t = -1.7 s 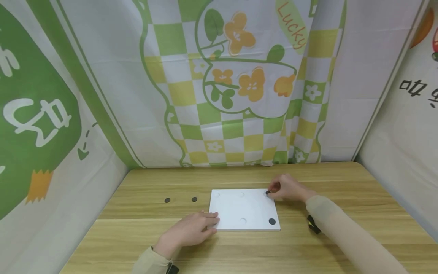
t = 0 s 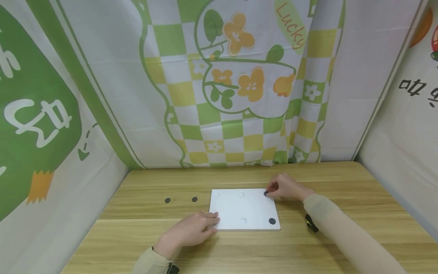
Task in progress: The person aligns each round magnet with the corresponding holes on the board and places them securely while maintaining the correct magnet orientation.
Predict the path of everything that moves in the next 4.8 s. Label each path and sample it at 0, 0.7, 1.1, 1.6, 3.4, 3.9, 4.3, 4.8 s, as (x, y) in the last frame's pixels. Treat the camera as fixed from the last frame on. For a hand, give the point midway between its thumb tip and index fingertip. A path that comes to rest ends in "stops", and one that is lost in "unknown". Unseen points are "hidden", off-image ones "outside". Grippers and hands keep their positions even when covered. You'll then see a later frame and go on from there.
right hand: (260, 192) (259, 193) (260, 192) (263, 193) (284, 195) (288, 194) (290, 193) (293, 194)

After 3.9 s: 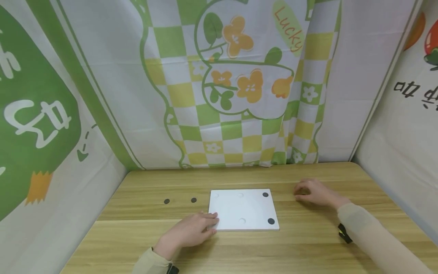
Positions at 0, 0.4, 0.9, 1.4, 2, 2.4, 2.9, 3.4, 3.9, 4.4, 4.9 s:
right hand: (287, 194) (289, 193) (291, 194) (293, 194) stops

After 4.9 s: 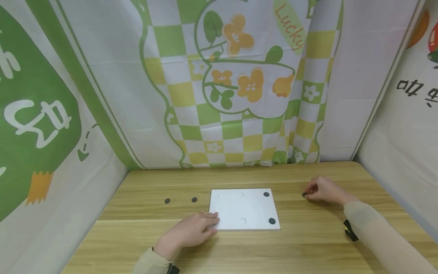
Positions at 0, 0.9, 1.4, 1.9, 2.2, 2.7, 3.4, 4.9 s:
round black magnet: (305, 194) (305, 194) (302, 193) (297, 192) (293, 192) (288, 192) (280, 191) (268, 190)
right hand: (297, 194) (297, 194) (295, 192) (290, 192) (287, 192) (281, 191) (274, 191) (262, 190)

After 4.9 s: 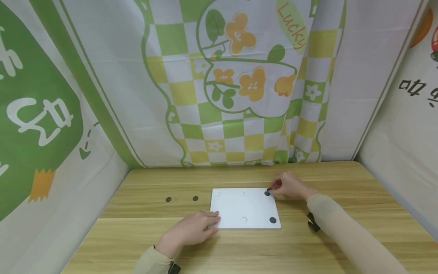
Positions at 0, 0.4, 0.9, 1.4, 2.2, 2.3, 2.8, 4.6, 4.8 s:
round black magnet: (269, 190) (265, 189) (262, 190) (259, 190) (255, 190) (254, 190) (251, 191) (242, 193) (242, 193)
right hand: (263, 189) (260, 190) (256, 190) (253, 189) (249, 190) (248, 190) (245, 191) (237, 191) (237, 191)

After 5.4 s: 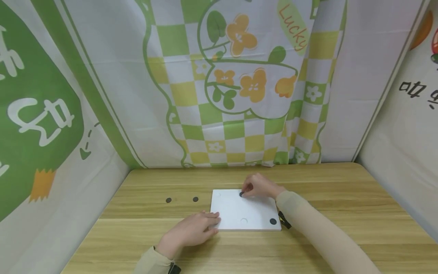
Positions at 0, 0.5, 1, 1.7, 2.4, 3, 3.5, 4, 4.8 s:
right hand: (236, 193) (236, 192) (236, 193) (240, 192) (243, 196) (248, 200) (250, 206) (252, 211) (256, 218)

